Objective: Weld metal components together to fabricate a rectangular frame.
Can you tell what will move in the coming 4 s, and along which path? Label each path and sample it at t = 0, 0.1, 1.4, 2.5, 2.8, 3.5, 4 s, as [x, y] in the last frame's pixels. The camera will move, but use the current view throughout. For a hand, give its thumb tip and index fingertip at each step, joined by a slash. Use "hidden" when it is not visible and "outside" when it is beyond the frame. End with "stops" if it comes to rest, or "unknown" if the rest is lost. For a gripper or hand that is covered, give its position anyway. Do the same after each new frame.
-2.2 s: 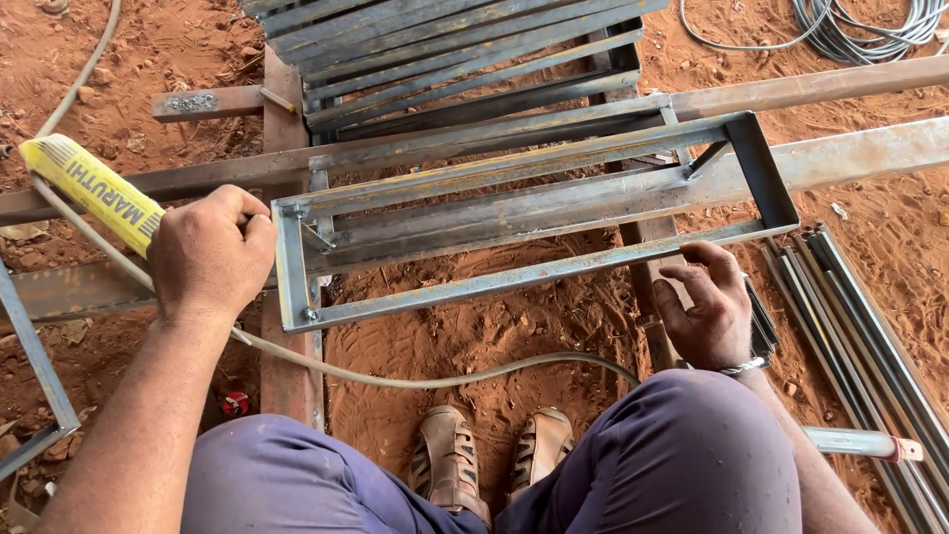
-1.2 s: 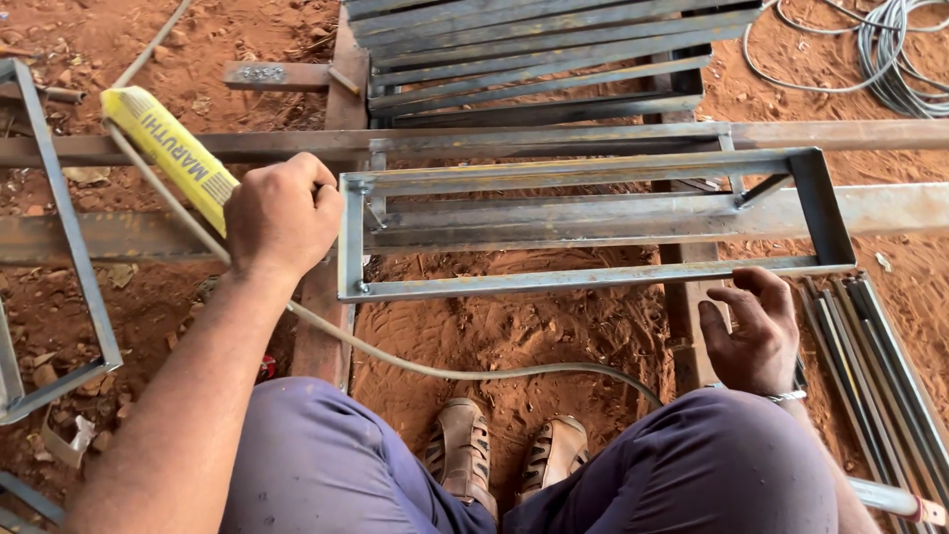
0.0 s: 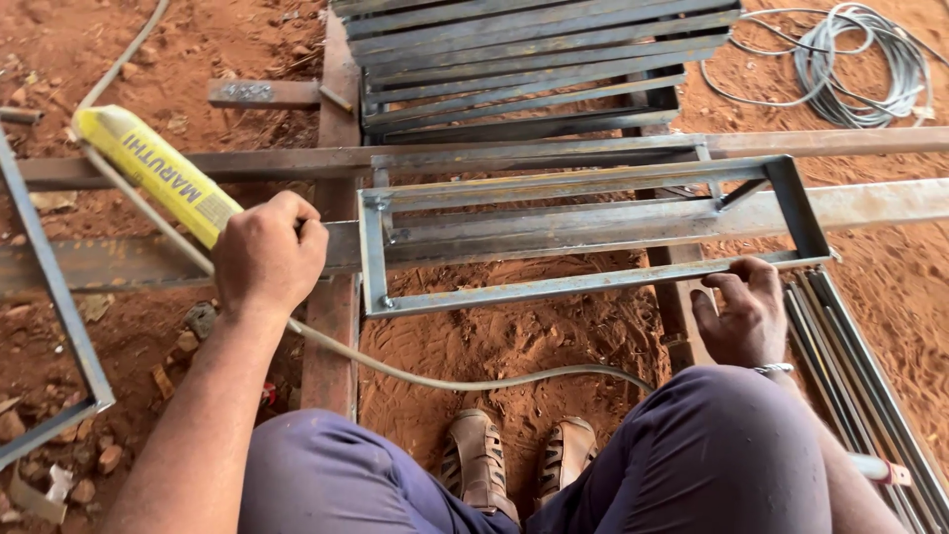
welded rectangular steel frame: [590, 234] [590, 234] [578, 227] [592, 217] [578, 215] [557, 143] [523, 156]
left hand: [310, 218]/[314, 219] [318, 221]/[319, 222] [446, 318]/[422, 310] [457, 291]/[425, 281] [450, 294]/[419, 295] [409, 182]/[379, 182] [409, 194]/[398, 168]
right hand: [698, 294]/[711, 280] [698, 291]/[711, 280] [666, 286]/[674, 263] [636, 271]/[641, 275] [611, 206]/[582, 215] [624, 155]/[618, 160] [591, 164]/[583, 168]

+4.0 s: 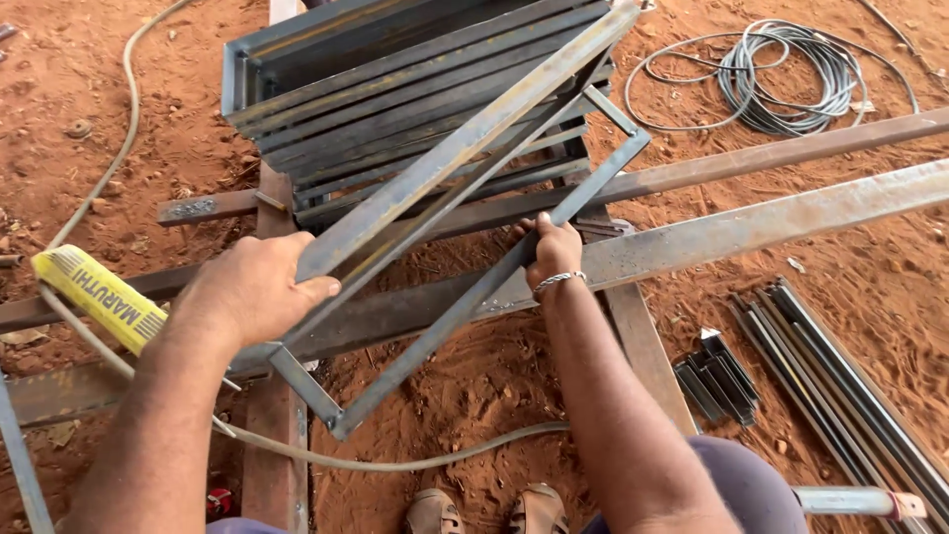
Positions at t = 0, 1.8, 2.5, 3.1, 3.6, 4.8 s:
welded rectangular steel frame: [452, 230] [381, 227] [479, 231] [468, 235] [435, 246] [472, 243]
left hand: [336, 289]/[327, 261] [296, 214]/[279, 197] [373, 271]/[342, 239] [362, 262]/[334, 236] outside outside
right hand: [546, 212]/[539, 217] outside [690, 397]/[684, 399] [378, 246]/[367, 214] [385, 230]/[378, 212] [375, 270]/[360, 229]

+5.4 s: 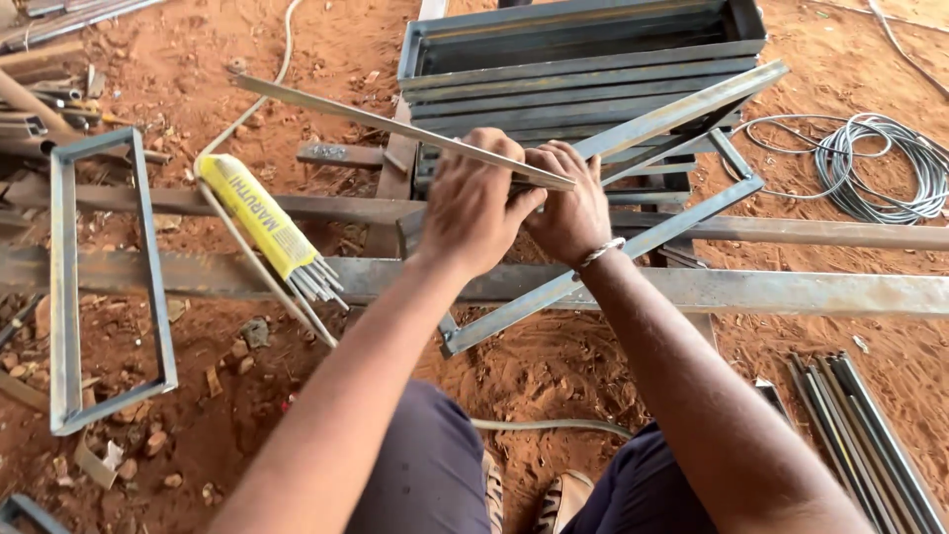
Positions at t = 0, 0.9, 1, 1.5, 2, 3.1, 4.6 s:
welded rectangular steel frame: [601, 200] [587, 196] [588, 193] [605, 196] [608, 195] [628, 186] [607, 203]
metal try square: [430, 141] [869, 68] [922, 79] [825, 96] [815, 100] [800, 162] [367, 285]
left hand: [542, 198]/[512, 158] [569, 184]/[519, 154] [568, 181]/[523, 154] [553, 199]/[531, 159] [550, 200]/[526, 158] [565, 182]/[539, 172] [408, 288]/[395, 309]
right hand: [529, 199]/[525, 156] [826, 121]/[851, 102] [846, 147]/[854, 136] [787, 160]/[792, 159] [789, 161]/[790, 156] [748, 191]/[763, 194] [580, 169]/[592, 147]

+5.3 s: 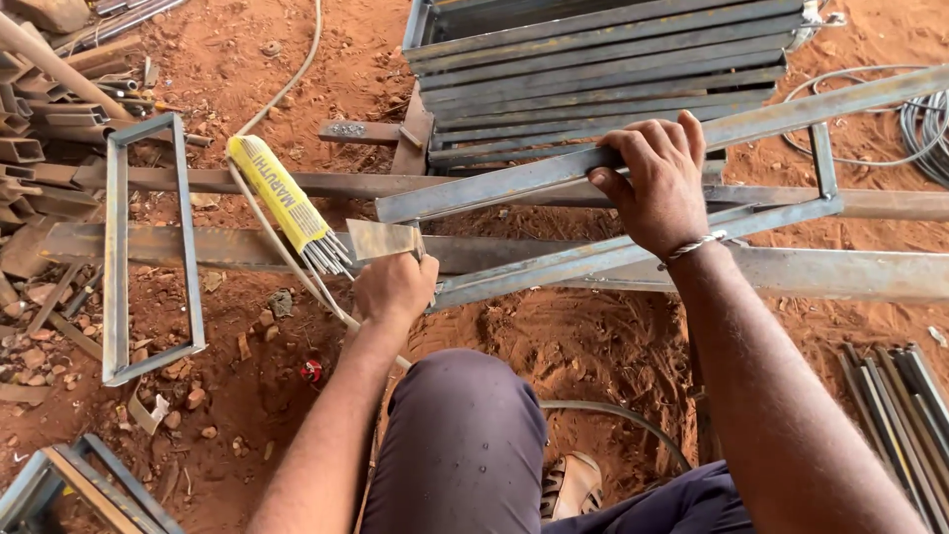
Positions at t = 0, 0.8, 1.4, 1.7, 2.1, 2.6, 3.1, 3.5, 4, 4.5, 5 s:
welded rectangular steel frame: [630, 200] [632, 209] [615, 212] [610, 206] [610, 207] [607, 207] [612, 218] [607, 212] [606, 214] [598, 215] [578, 225]
metal try square: [385, 242] [384, 251] [312, 451] [320, 436] [323, 447] [303, 385] [303, 385] [303, 385] [303, 385] hidden hidden
left hand: [424, 258]/[412, 276] [423, 263]/[408, 261] [370, 494]/[372, 486] [336, 491]/[330, 496] [301, 518]/[315, 496] [318, 385]/[321, 373] [554, 214]/[544, 238] [500, 194]/[514, 186] [487, 196]/[514, 186] [458, 200]/[519, 190] [473, 182]/[508, 213]
right hand: [590, 174]/[605, 142] [589, 180]/[609, 148] [582, 177]/[606, 148] [582, 174]/[608, 148] [586, 169]/[609, 141] [581, 170]/[602, 137] [607, 164]/[613, 153] [607, 179]/[610, 163] [607, 178]/[610, 167] [594, 179]/[592, 152] [626, 240]/[647, 210]

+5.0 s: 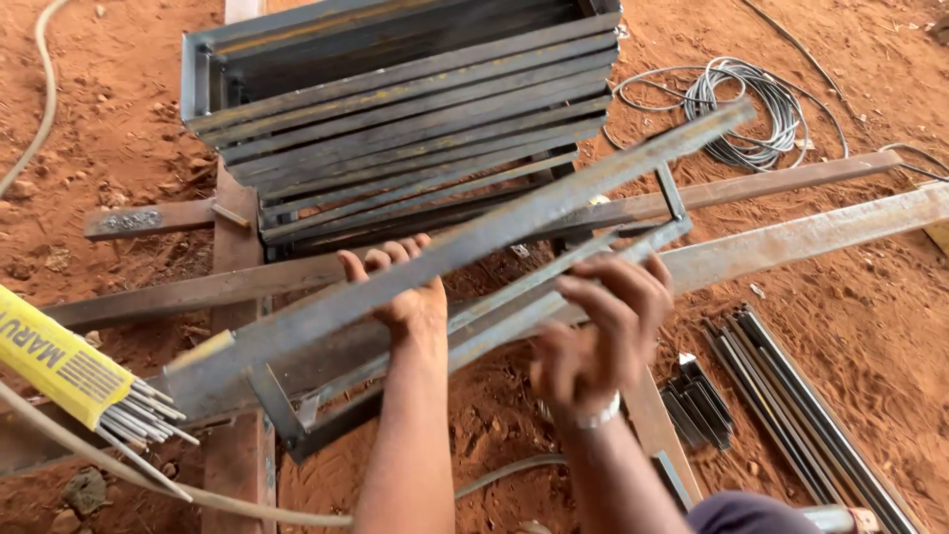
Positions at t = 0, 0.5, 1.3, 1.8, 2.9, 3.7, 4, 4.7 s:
welded rectangular steel frame: [467, 282] [472, 282] [487, 301] [489, 289] [477, 305] [506, 268] [534, 258] [530, 262]
left hand: [334, 257]/[386, 284] [337, 251]/[389, 281] [359, 268]/[393, 289] [348, 248]/[392, 276] [367, 247]/[398, 264] [444, 238]/[465, 239] [467, 234]/[481, 242] [472, 247]/[485, 260]
right hand: [548, 313]/[557, 270] [584, 278]/[561, 244] [588, 242]/[568, 218] [530, 210]/[529, 196] [568, 206]/[560, 206] [555, 165]/[556, 178] [595, 160]/[578, 174] [594, 146]/[569, 183]

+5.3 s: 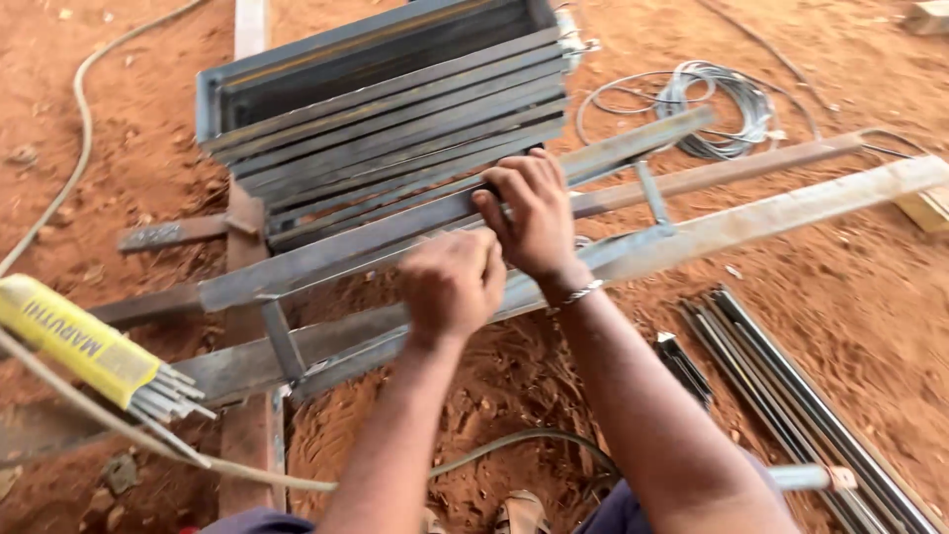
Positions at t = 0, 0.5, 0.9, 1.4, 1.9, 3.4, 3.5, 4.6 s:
welded rectangular steel frame: [467, 252] [458, 228] [467, 221] [455, 231] [448, 237] stops
welding electrode holder with cable: [808, 478] [808, 478] [808, 478] [887, 477] outside [791, 355] [798, 355] [776, 352]
left hand: [494, 241]/[485, 241] [395, 207]/[366, 191] [392, 215]/[366, 193] [429, 229]/[391, 202] [427, 227]/[387, 207] [422, 216]/[392, 200] stops
right hand: [475, 196]/[489, 175] [736, 326]/[743, 317] [779, 465]/[766, 469] [862, 467]/[827, 460] [797, 427]/[799, 424] [691, 381]/[731, 352] [691, 380]/[733, 351] [681, 377]/[726, 347]

